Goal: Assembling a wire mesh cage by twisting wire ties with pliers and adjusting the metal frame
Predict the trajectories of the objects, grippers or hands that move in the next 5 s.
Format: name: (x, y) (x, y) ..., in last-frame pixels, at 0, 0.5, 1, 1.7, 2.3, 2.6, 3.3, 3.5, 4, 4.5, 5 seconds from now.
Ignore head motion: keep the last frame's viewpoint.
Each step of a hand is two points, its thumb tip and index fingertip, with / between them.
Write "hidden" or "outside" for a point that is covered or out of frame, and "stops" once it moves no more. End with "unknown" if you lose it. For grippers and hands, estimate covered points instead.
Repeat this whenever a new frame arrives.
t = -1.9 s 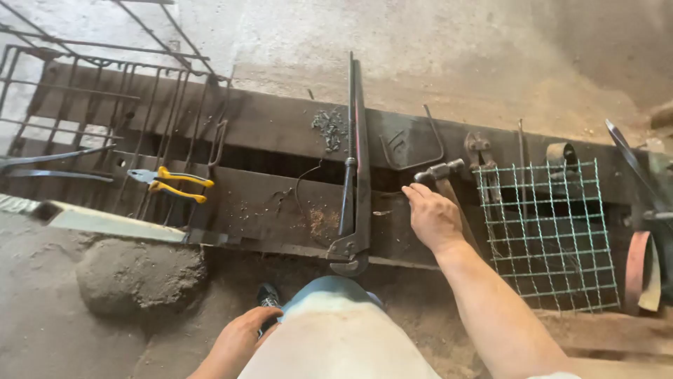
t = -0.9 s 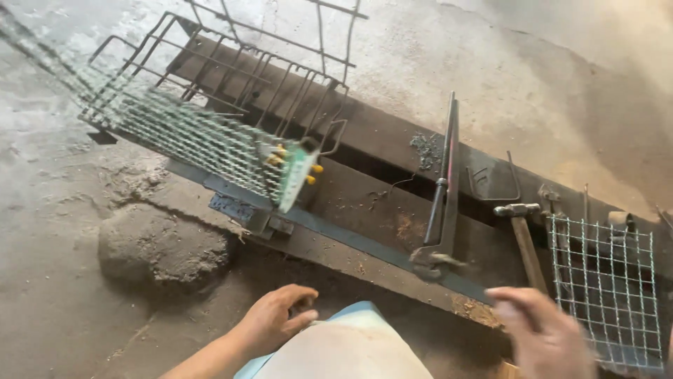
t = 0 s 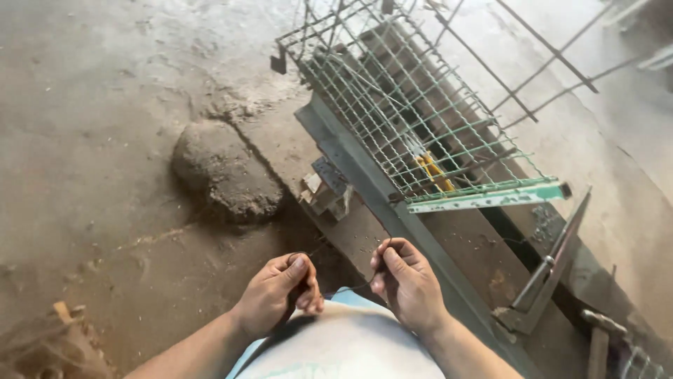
yellow-handled pliers: (429, 165) (429, 165) (429, 165) (430, 165) (457, 160) (514, 265) (455, 345) (480, 353) (532, 374) outside (544, 376)
long thin wire with a white scrap on its end: (334, 286) (321, 315) (307, 326) (311, 269) (323, 292) (325, 290) (459, 298) (514, 322) (583, 360) (588, 356) (583, 349)
left hand: (304, 260)/(311, 283) (311, 267)/(319, 294) (282, 284)/(296, 305) (307, 275)/(325, 287) (302, 269)/(322, 281) (311, 269)/(325, 286) (460, 304)/(456, 327) (521, 329)/(514, 353) (593, 366)/outside (600, 363)/outside (597, 353)/(596, 375)
right hand: (387, 251)/(383, 251) (366, 295)/(363, 296) (349, 303)/(357, 294) (442, 191)/(458, 171) (469, 199)/(479, 176) (497, 273)/(497, 257) (454, 355)/(447, 336) (491, 367)/(481, 348) outside/(561, 365) outside outside

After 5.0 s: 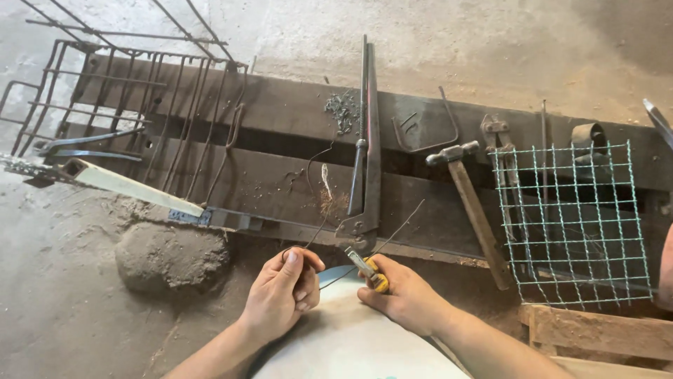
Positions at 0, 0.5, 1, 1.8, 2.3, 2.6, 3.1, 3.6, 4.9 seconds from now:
yellow-handled pliers: (368, 271) (362, 273) (359, 263) (349, 260) (350, 256) (351, 255) (347, 253) (341, 257) (342, 249)
long thin wire with a white scrap on its end: (309, 248) (302, 255) (308, 240) (301, 223) (298, 223) (301, 225) (285, 228) (297, 242) (310, 233)
left hand: (297, 252)/(319, 269) (299, 269)/(316, 272) (345, 303)/(332, 265) (327, 243)/(327, 254) (323, 236)/(328, 236) (325, 242)/(329, 238) (322, 257)/(305, 213) (312, 261)/(318, 258) (305, 260)/(310, 243)
right hand: (359, 292)/(370, 286) (355, 291)/(368, 287) (357, 276)/(365, 271) (346, 291)/(348, 252) (354, 275)/(352, 245) (360, 277)/(352, 244) (360, 275)/(355, 240) (357, 280)/(348, 243) (350, 272)/(342, 237)

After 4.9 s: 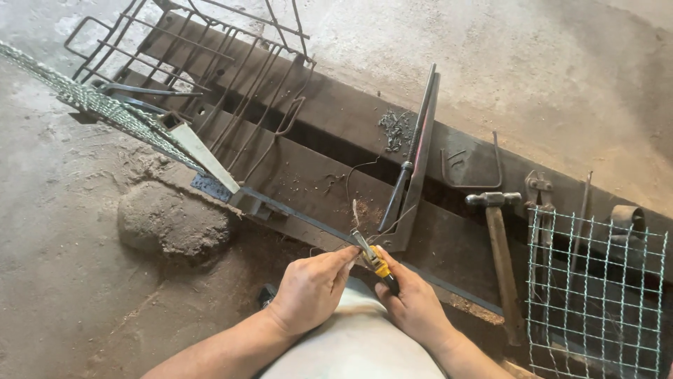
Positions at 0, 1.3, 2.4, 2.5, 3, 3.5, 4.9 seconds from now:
yellow-handled pliers: (376, 262) (382, 272) (382, 244) (376, 250) (376, 265) (437, 253) (455, 258)
long thin wire with a white scrap on its end: (353, 238) (381, 213) (365, 215) (366, 223) (356, 236) (362, 241) (369, 282)
left hand: (349, 263)/(358, 248) (378, 259)/(377, 243) (366, 250)/(371, 249) (366, 249)/(369, 247) (373, 261)/(377, 254) (359, 260)/(365, 256) (383, 295)/(374, 294)
right hand: (380, 286)/(377, 249) (374, 276)/(375, 258) (375, 222)/(370, 205) (395, 263)/(387, 231) (402, 280)/(391, 247) (444, 271)/(455, 243) (436, 307)/(429, 304)

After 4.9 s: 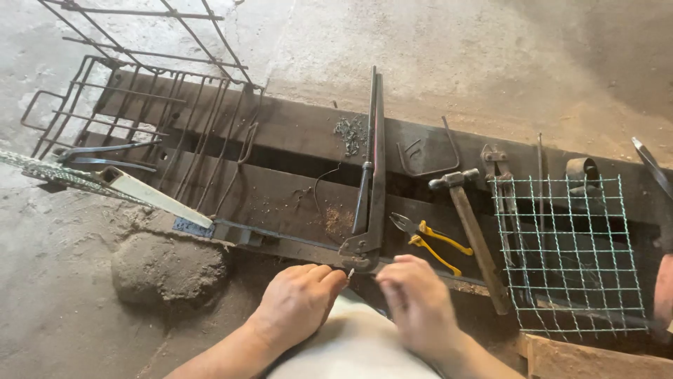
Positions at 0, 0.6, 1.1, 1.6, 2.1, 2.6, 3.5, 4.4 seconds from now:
long thin wire with a white scrap on its end: (346, 278) (314, 172) (304, 162) (304, 162) hidden hidden hidden hidden
short wire tie: (376, 274) (412, 283) (411, 297) (326, 280) (115, 371) outside outside outside
left hand: (344, 285)/(337, 286) (264, 184)/(271, 184) (273, 170)/(263, 162) (309, 287)/(318, 274) outside outside outside outside
right hand: (386, 284)/(380, 282) (402, 289)/(397, 296) (409, 301)/(405, 312) (333, 293)/(328, 298) (137, 372)/outside outside outside outside

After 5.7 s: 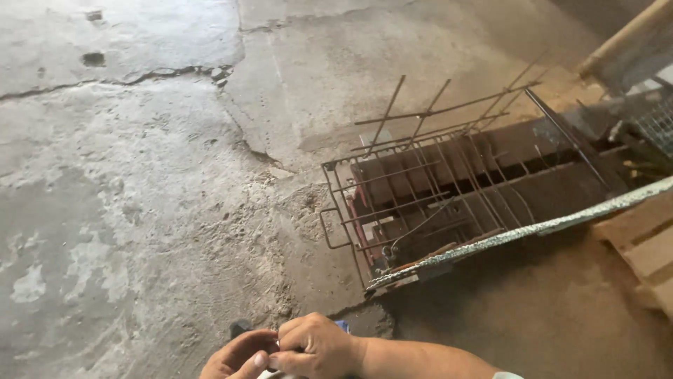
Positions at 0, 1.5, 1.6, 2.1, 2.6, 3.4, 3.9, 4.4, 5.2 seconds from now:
short wire tie: (276, 343) (332, 214) (340, 213) (326, 174) (298, 139) (322, 142) (323, 149) (313, 145) (320, 147)
left hand: (267, 353)/(275, 337) (321, 221)/(331, 211) (331, 219)/(338, 209) (315, 175)/(331, 170) (287, 130)/(299, 130) (315, 138)/(324, 137) (312, 144)/(329, 143) (306, 141)/(309, 142) (314, 144)/(318, 148)
right hand: (268, 359)/(296, 364) (335, 206)/(331, 221) (341, 209)/(339, 218) (320, 176)/(335, 168) (296, 152)/(304, 140) (314, 153)/(326, 142) (318, 162)/(330, 152) (307, 148)/(310, 148) (318, 148)/(321, 149)

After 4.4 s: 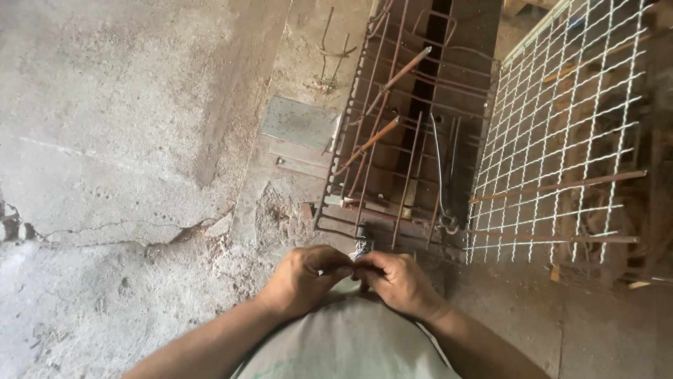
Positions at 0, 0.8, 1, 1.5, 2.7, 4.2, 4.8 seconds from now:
short wire tie: (354, 264) (360, 255) (359, 251) (381, 176) (377, 147) (376, 146) (373, 139)
left hand: (350, 273)/(351, 268) (353, 261)/(356, 255) (353, 258)/(354, 255) (326, 262)/(331, 257) (306, 250)/(309, 247) (311, 219)/(304, 205) (314, 222)/(315, 203)
right hand: (356, 275)/(352, 267) (364, 260)/(362, 254) (363, 255)/(359, 250) (389, 174)/(384, 175) (375, 145)/(380, 150) (373, 141)/(375, 141) (373, 138)/(373, 139)

